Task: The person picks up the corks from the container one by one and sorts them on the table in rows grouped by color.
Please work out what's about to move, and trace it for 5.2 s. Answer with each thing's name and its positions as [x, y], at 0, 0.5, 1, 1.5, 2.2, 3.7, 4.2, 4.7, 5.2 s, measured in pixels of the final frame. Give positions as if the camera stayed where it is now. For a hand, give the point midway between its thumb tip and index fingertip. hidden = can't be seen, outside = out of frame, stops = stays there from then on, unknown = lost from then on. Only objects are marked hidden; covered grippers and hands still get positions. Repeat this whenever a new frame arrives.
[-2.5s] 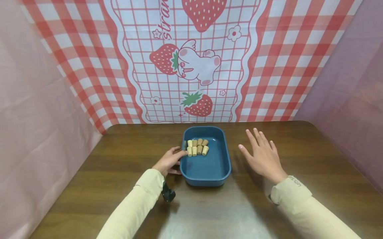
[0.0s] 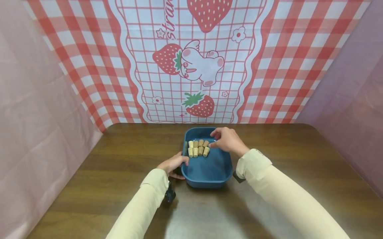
light beige cork: [206, 151] [206, 151] [206, 151] [205, 154] hidden [220, 137] [230, 139] [239, 145] [241, 152]
right hand: [214, 140] [209, 143] [209, 147] [209, 152] [208, 152] [223, 139] [233, 140] [242, 146] [244, 152]

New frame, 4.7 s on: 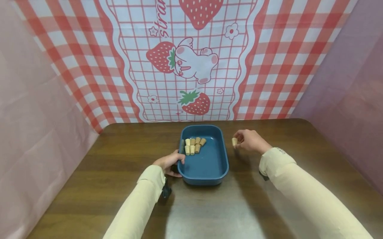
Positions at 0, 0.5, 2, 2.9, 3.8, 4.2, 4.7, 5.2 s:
light beige cork: [235, 142] [237, 148] stops
right hand: [238, 143] [240, 149] [240, 144] [226, 131] [203, 135] [198, 137] [192, 141] [193, 144]

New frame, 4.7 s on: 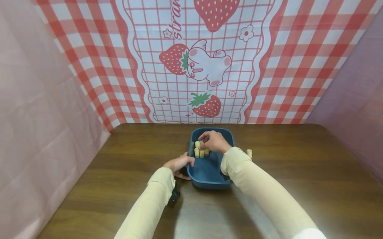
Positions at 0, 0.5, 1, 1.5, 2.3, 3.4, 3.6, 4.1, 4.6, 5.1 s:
light beige cork: [202, 153] [202, 153] [201, 153] [202, 153] [202, 152] [206, 141] [210, 139] [218, 136] [228, 135] [237, 137]
right hand: [202, 143] [203, 146] [205, 151] [206, 153] [206, 152] [209, 142] [212, 140] [221, 137] [230, 136] [239, 138]

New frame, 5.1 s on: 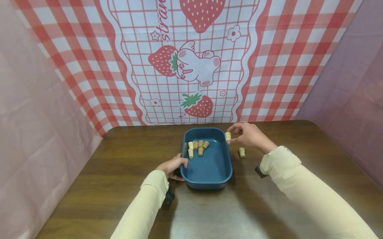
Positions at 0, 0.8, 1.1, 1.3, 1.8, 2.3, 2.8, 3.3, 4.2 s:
light beige cork: [228, 136] [243, 141] [247, 144] [249, 146] [252, 152] stops
right hand: [231, 137] [246, 141] [250, 144] [252, 146] [255, 152] stops

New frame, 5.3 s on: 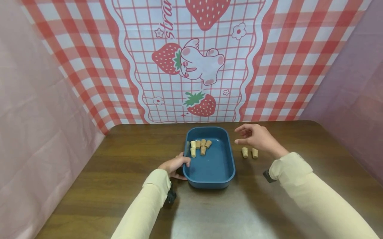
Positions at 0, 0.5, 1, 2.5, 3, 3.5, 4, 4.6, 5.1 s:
right hand: [238, 137] [226, 135] [216, 135] [198, 146] [196, 150] [196, 151] [197, 154] [196, 153] [199, 149]

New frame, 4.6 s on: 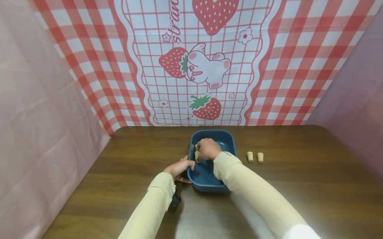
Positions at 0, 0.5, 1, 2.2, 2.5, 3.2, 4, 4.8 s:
light beige cork: [197, 156] [201, 150] [208, 146] [239, 141] [248, 142] [266, 147] [273, 156] [271, 157]
right hand: [201, 156] [204, 152] [211, 147] [242, 142] [251, 143] [268, 148] [275, 156] [274, 157]

